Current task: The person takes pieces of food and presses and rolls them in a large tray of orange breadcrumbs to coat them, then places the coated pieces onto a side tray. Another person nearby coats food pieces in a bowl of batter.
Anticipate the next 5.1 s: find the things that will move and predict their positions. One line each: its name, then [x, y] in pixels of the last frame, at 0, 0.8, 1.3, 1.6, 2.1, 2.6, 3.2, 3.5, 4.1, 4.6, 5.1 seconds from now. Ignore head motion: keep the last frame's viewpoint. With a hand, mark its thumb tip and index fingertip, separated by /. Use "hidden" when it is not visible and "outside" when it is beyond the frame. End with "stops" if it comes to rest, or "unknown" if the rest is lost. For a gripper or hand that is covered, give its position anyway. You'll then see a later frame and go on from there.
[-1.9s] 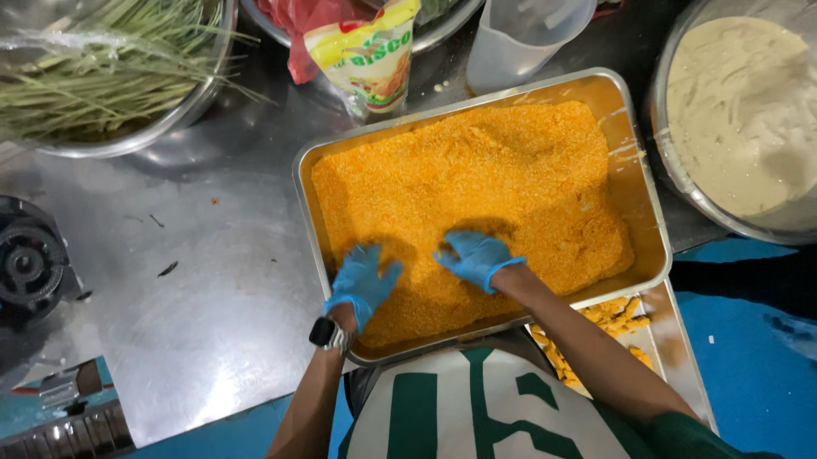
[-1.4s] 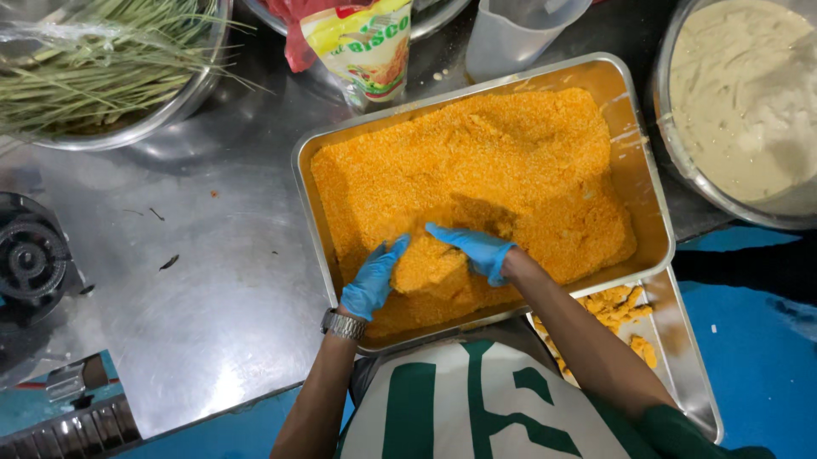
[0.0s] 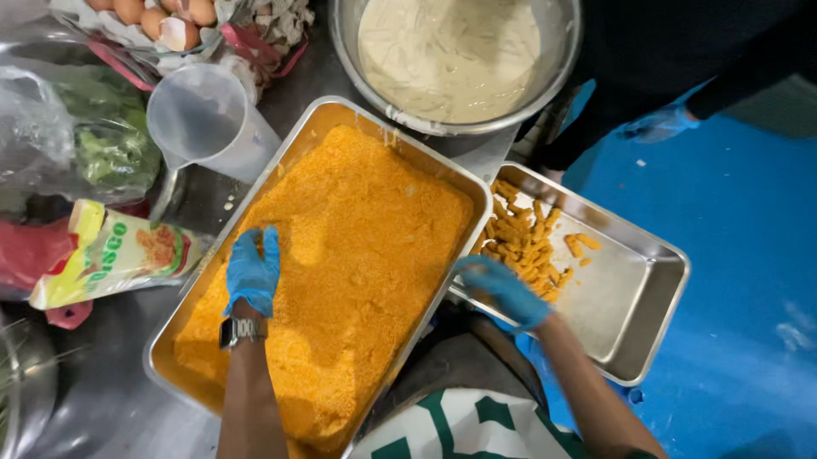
breaded food stick: hidden [302, 319] [291, 344] [293, 343] [294, 311] [300, 317] [478, 265] hidden hidden hidden hidden
breaded food stick: hidden hidden [333, 297] [343, 296] [354, 322] [539, 255] [500, 280] [517, 277] hidden hidden hidden
breaded food stick: hidden hidden [293, 305] [293, 305] [290, 303] [315, 298] [495, 242] hidden hidden hidden hidden
left hand: [277, 232]/[259, 231] [305, 323]/[289, 307] [278, 349]/[284, 332] [283, 347]/[284, 332] [309, 306]/[287, 304] [321, 307]/[312, 304] [470, 256]/[484, 245] [514, 257]/[521, 237] [298, 297]/[299, 288] [313, 375]/[274, 378] [325, 337]/[330, 322]
right hand: [476, 278]/[462, 274] [422, 262]/[417, 244] [341, 304]/[334, 290] [329, 282]/[334, 290] [359, 328]/[349, 318] [555, 243]/[532, 238] [537, 246]/[486, 244] [558, 250]/[515, 243] [649, 284]/[624, 281] [440, 268]/[437, 254] [381, 244]/[384, 235]

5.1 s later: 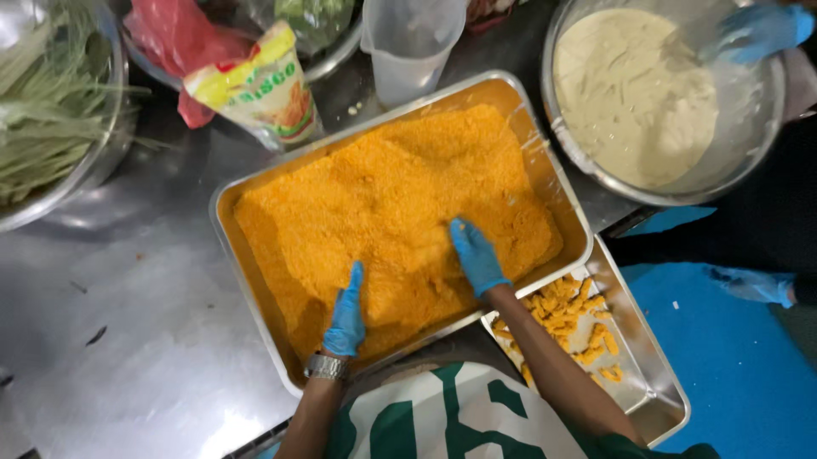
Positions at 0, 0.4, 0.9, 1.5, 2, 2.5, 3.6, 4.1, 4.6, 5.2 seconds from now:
breaded food stick: hidden hidden hidden [461, 206] [573, 284] [567, 397] [605, 376] stops
breaded food stick: hidden hidden hidden [400, 215] [519, 272] [558, 399] hidden hidden hidden hidden
breaded food stick: hidden hidden hidden hidden hidden hidden [381, 276] [342, 269] [357, 285] [376, 306]
breaded food stick: hidden hidden hidden hidden hidden hidden hidden [428, 248] [486, 259] [581, 396]
left hand: [354, 274]/[360, 264] [384, 258]/[392, 252] [416, 253]/[395, 216] [401, 224]/[398, 218] [378, 248]/[387, 237] [406, 271]/[404, 257] [381, 285]/[378, 271] [333, 255]/[350, 250] [396, 316]/[410, 288] [386, 315]/[384, 298]
right hand: [456, 228]/[458, 222] [448, 225]/[433, 217] [442, 210]/[432, 216] [439, 214]/[430, 208] [560, 261]/[517, 250] [580, 376]/[564, 376] [425, 249]/[437, 253] [411, 254]/[417, 240] [497, 240]/[483, 235] [591, 363]/[585, 365]

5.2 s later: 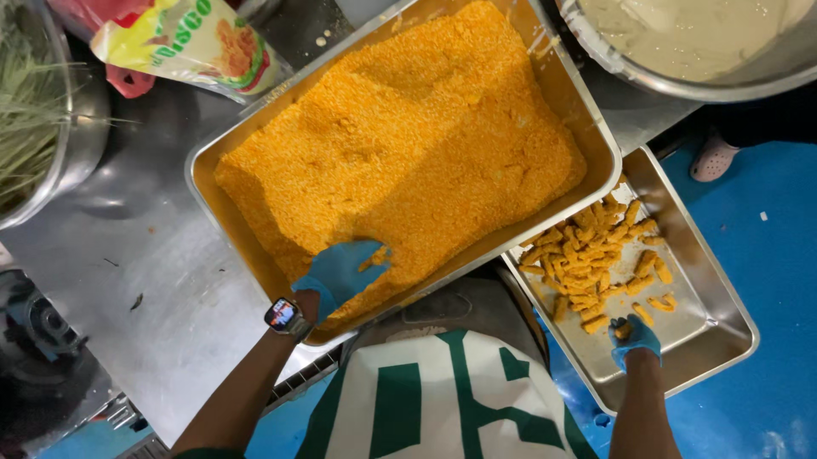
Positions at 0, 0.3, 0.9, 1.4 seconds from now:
breaded food stick: [375, 259] [374, 241] hidden hidden
left hand: [385, 268]/[383, 249] [380, 258]/[380, 249] [308, 221]/[299, 203] [332, 238]/[316, 224]
right hand: [634, 296]/[626, 298] [671, 304]/[662, 300] [478, 177]/[484, 160] [457, 188]/[460, 170]

